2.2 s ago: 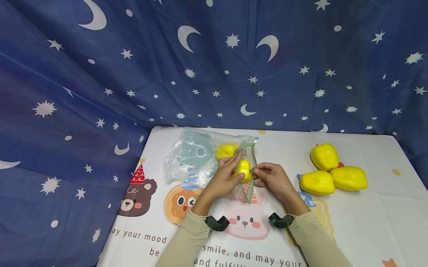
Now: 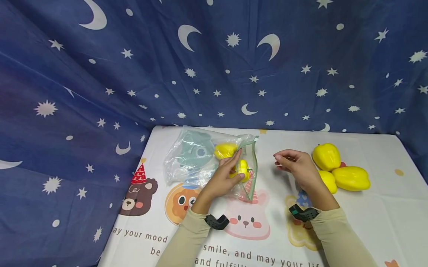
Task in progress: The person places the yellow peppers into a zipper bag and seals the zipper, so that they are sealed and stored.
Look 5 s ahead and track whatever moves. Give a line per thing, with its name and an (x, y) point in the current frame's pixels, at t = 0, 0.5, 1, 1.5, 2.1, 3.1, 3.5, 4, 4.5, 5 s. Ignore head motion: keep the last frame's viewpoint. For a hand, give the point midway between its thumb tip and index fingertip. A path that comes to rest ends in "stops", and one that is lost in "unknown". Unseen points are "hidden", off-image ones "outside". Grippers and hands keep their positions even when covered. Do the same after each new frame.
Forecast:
yellow pepper: (326, 156) (326, 156) (326, 156) (326, 156) (323, 157) (321, 156) (321, 157) (319, 157) (311, 155) (294, 158)
right hand: (274, 155) (303, 137) (327, 133) (327, 139) (324, 146) (320, 146) (321, 149) (320, 150) (313, 146) (298, 151)

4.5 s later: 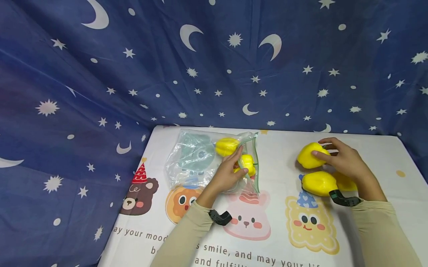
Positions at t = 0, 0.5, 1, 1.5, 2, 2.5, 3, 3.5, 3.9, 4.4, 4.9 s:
yellow pepper: (312, 156) (296, 158) (284, 161) (272, 171) (267, 173) (265, 172) (261, 170) (260, 169) (257, 168) (252, 167) (252, 167)
right hand: (315, 147) (299, 152) (288, 156) (275, 166) (271, 169) (270, 168) (268, 167) (270, 164) (267, 163) (262, 164) (265, 170)

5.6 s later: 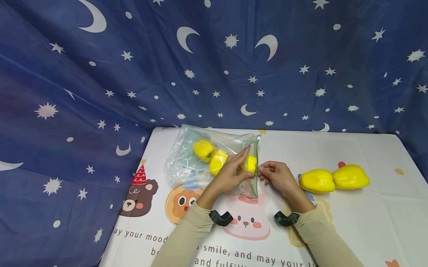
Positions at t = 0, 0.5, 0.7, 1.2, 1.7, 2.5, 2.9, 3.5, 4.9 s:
right hand: (258, 169) (256, 168) (257, 169) (256, 168) (255, 167) (288, 158) (308, 163) (318, 175) (313, 176)

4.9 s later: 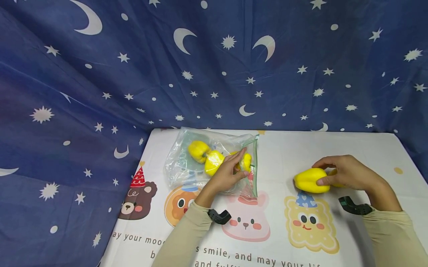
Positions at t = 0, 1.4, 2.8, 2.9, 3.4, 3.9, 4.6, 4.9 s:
yellow pepper: (312, 180) (281, 180) (260, 178) (260, 178) (260, 178) (258, 178) (260, 174) (258, 173)
right hand: (312, 176) (283, 176) (264, 171) (266, 169) (272, 174) (268, 173) (271, 169) (269, 170)

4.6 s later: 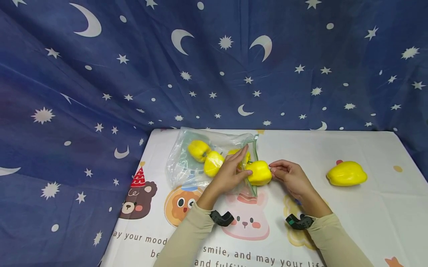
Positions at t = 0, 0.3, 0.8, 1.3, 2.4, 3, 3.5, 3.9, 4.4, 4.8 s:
yellow pepper: (258, 173) (257, 172) (253, 174) (251, 173) (248, 172) stops
right hand: (270, 169) (268, 169) (265, 172) (262, 174) (257, 174) (275, 168) (313, 152) (338, 149) (352, 157) (353, 162)

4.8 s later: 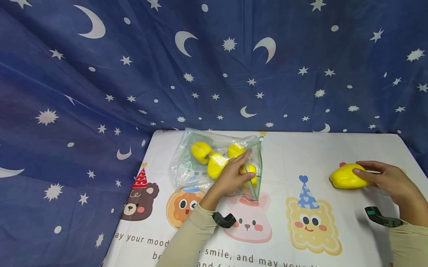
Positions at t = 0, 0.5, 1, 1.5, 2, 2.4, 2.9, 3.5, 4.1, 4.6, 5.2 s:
yellow pepper: (350, 177) (351, 177) (347, 174) (327, 169) (306, 167) (292, 166) (280, 165) (271, 163) (267, 161) (263, 159) (261, 159)
right hand: (356, 165) (357, 165) (356, 164) (331, 159) (309, 156) (295, 155) (282, 155) (272, 154) (269, 153) (267, 151) (271, 152)

